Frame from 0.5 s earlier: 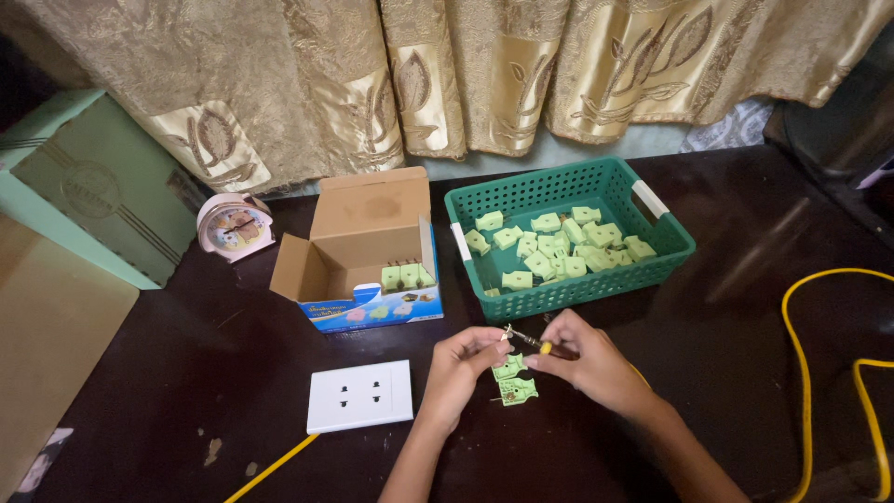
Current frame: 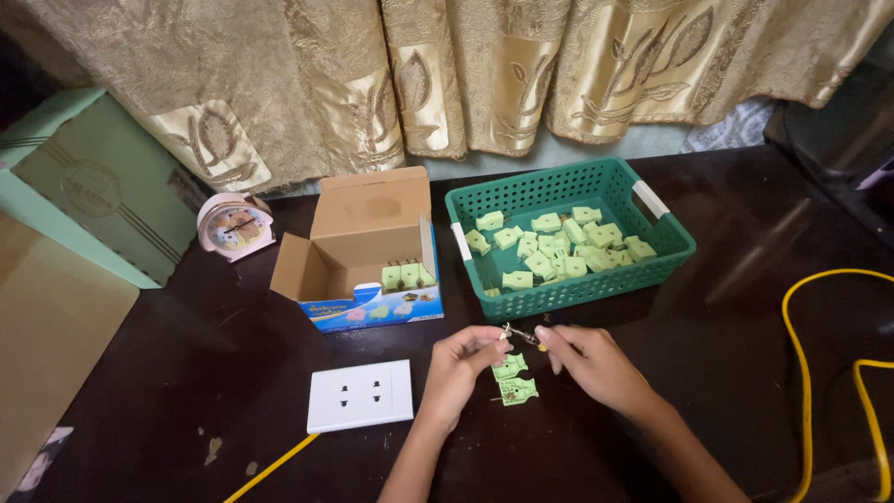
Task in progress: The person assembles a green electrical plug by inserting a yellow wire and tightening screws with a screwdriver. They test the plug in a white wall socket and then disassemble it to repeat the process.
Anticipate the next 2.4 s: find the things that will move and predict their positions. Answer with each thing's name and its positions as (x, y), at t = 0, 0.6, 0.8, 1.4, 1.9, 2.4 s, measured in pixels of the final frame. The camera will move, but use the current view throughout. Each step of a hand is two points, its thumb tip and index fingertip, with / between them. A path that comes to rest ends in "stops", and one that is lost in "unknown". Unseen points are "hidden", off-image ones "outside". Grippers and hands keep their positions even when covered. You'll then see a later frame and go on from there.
brass plug pin: (506, 334) (506, 334) (506, 334) (498, 341) (505, 384) (504, 385)
left hand: (505, 344)/(508, 337) (506, 345)/(508, 340) (506, 345)/(508, 339) (496, 354)/(499, 347) (492, 390)/(511, 383) (486, 393)/(501, 388)
right hand: (540, 332)/(560, 373) (528, 354)/(549, 354) (529, 354)/(549, 356) (546, 340)/(549, 342) (542, 358)/(555, 344) (502, 364)/(496, 340)

